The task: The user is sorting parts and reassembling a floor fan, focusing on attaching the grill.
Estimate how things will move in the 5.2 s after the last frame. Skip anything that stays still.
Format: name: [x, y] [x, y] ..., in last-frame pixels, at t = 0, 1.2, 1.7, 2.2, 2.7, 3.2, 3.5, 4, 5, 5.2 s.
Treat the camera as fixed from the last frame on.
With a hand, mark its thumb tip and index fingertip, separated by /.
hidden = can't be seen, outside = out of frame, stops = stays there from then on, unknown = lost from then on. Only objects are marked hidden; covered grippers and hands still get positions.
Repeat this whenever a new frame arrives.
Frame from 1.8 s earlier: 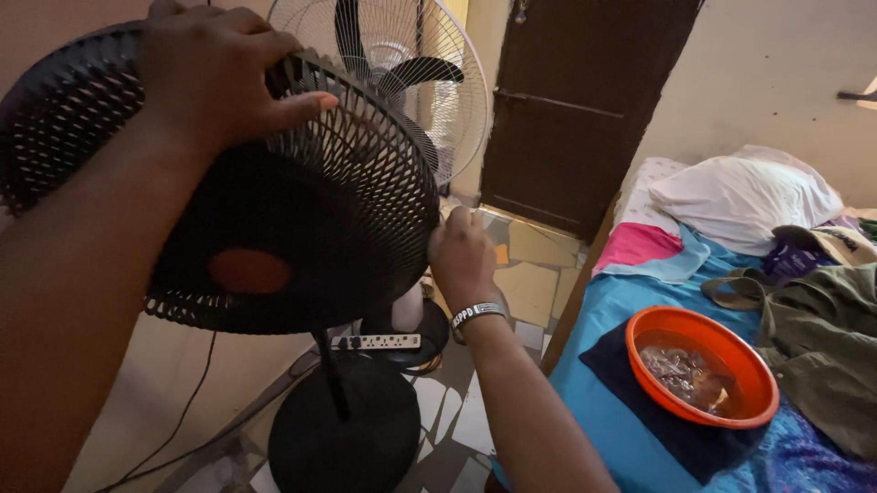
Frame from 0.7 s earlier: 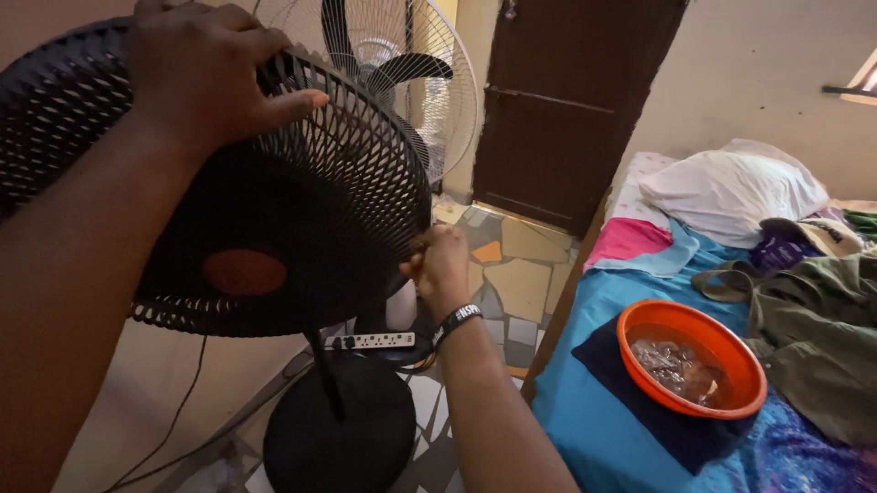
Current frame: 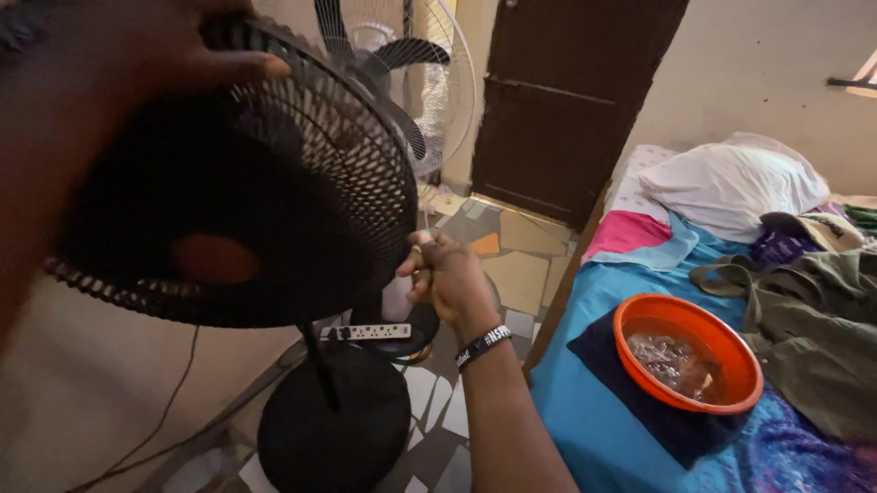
black pedestal fan with orange hub: [212, 185] [201, 184] [194, 182] [197, 178] [192, 183] [193, 184] [191, 185] [188, 187] stops
small teal-handled screwdriver: [426, 230] [418, 235] [405, 250] [412, 253] [412, 248] [412, 242] stops
left hand: [281, 82]/[233, 29] [385, 175]/[379, 84] [353, 192]/[362, 109] [346, 196]/[369, 109] stops
right hand: [434, 239]/[416, 230] [425, 240]/[402, 240] [410, 261]/[390, 261] [419, 267]/[398, 268] [419, 253]/[396, 255] [424, 252]/[395, 253] stops

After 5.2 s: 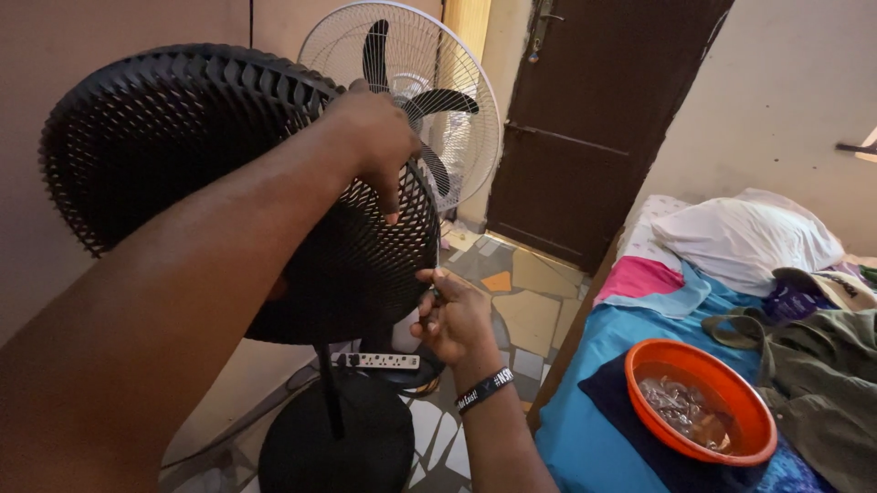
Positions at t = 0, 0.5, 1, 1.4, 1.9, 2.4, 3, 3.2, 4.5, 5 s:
left hand: [385, 226]/[408, 156] [385, 226]/[411, 156] [384, 228]/[407, 157] [385, 228]/[409, 156] [386, 227]/[410, 155] [387, 229]/[409, 153] [385, 227]/[400, 158] [387, 226]/[402, 162] [385, 229]/[390, 167] [383, 229]/[392, 166]
right hand: [447, 274]/[423, 274] [444, 273]/[420, 275] [445, 274]/[421, 275] [445, 275]/[421, 275] [447, 275]/[424, 276] [450, 273]/[426, 273] [434, 272]/[432, 272] [446, 271]/[432, 266] [421, 281]/[432, 291] [440, 281]/[434, 279]

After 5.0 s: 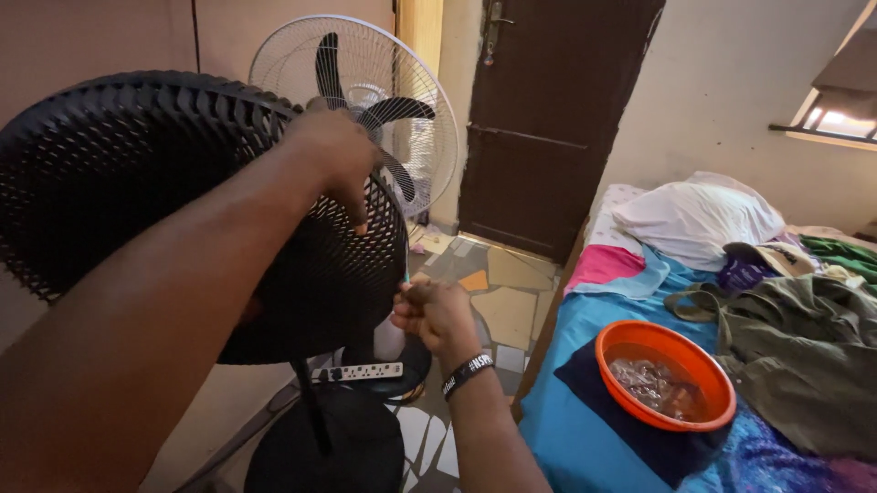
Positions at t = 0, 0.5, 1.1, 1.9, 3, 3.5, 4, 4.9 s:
right hand: [414, 284]/[408, 283] [406, 282]/[405, 290] [407, 280]/[408, 285] [398, 275]/[412, 282] [395, 280]/[407, 287] [410, 282]/[406, 279] [393, 281]/[404, 284] [403, 283]/[403, 284]

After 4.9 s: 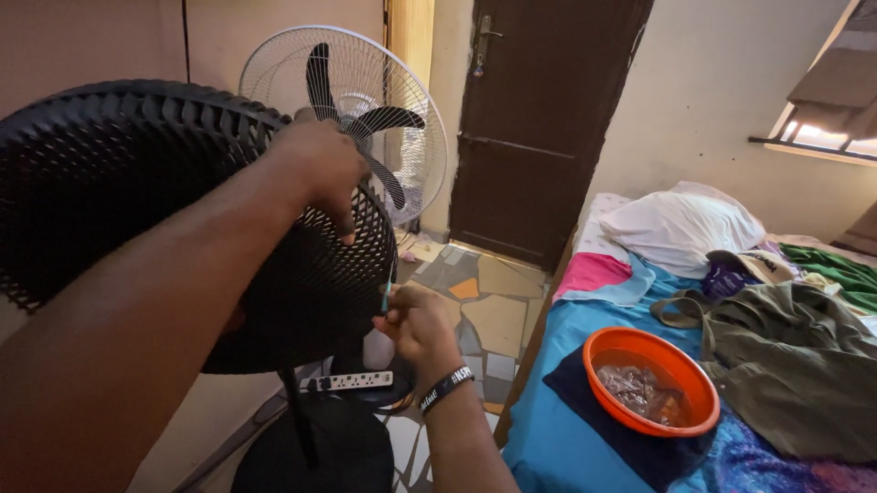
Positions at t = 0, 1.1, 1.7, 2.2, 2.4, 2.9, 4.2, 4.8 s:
small teal-handled screwdriver: [388, 290] [391, 287] [412, 268] [410, 291] [403, 297] [399, 292] stops
right hand: [392, 289]/[393, 290] [394, 292]/[391, 294] [410, 275]/[410, 279] [411, 297]/[399, 288] [400, 306]/[398, 300] [401, 303]/[395, 305] [399, 296]/[397, 299] [400, 295]/[396, 300]

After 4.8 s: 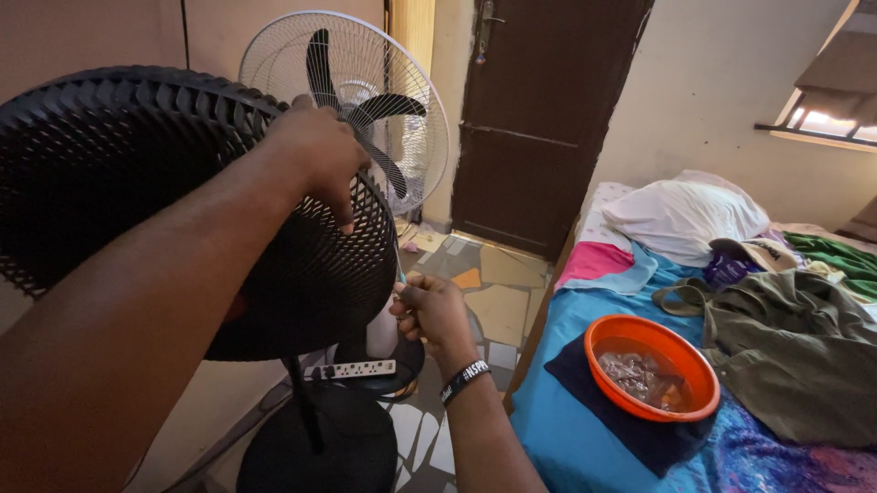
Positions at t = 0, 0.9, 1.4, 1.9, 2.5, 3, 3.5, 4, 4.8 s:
small teal-handled screwdriver: [401, 275] [391, 275] [394, 274] [391, 275] [397, 281] [408, 246] [402, 251] [401, 230] [414, 229]
right hand: [403, 283]/[398, 288] [392, 288]/[395, 279] [392, 279]/[397, 285] [391, 283]/[391, 279] [405, 280]/[402, 277] [415, 264]/[412, 250] [394, 250]/[402, 243] [399, 243]/[403, 242] [407, 252]/[411, 250]

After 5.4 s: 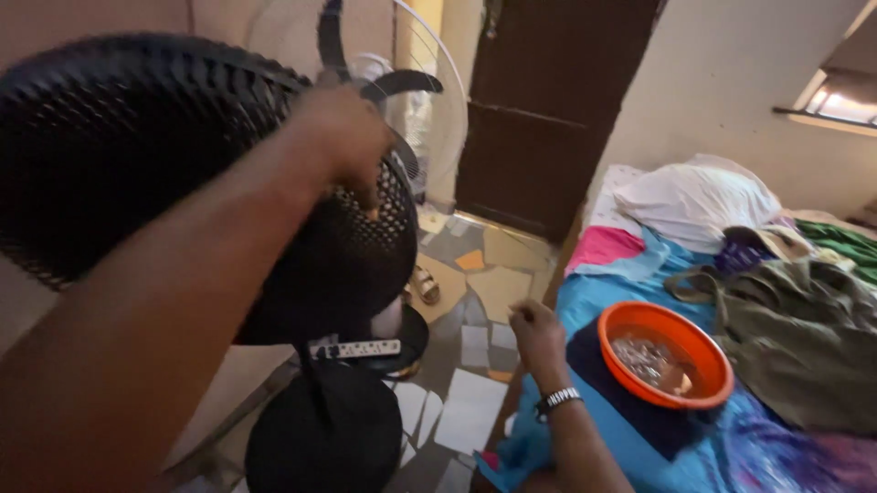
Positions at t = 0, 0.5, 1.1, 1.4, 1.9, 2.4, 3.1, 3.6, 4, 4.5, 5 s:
black pedestal fan with orange hub: [206, 203] [266, 209] [222, 203] [222, 203] [250, 205] [292, 206] [293, 199] [291, 191] [294, 188] [293, 189] [300, 191]
small teal-handled screwdriver: [514, 311] [599, 406] [577, 373] [462, 287] [401, 203] [424, 187] [333, 283] [297, 333] [291, 347] [287, 357] [280, 385]
left hand: [365, 220]/[377, 156] [407, 203]/[403, 157] [443, 358]/[433, 351] [59, 229]/[60, 257] [68, 299]/[111, 285] [158, 333]/[177, 311] [238, 339]/[185, 292] [209, 336]/[131, 284] [181, 328]/[116, 287] [123, 324]/[96, 299] [140, 327]/[93, 287]
right hand: [514, 314]/[516, 314] [599, 417]/[596, 417] [577, 391]/[578, 373] [461, 301]/[457, 290] [391, 215]/[398, 206] [418, 196]/[418, 194] [335, 294]/[331, 291] [304, 348]/[298, 329] [295, 367]/[291, 346] [291, 378]/[293, 360] [291, 401]/[286, 386]

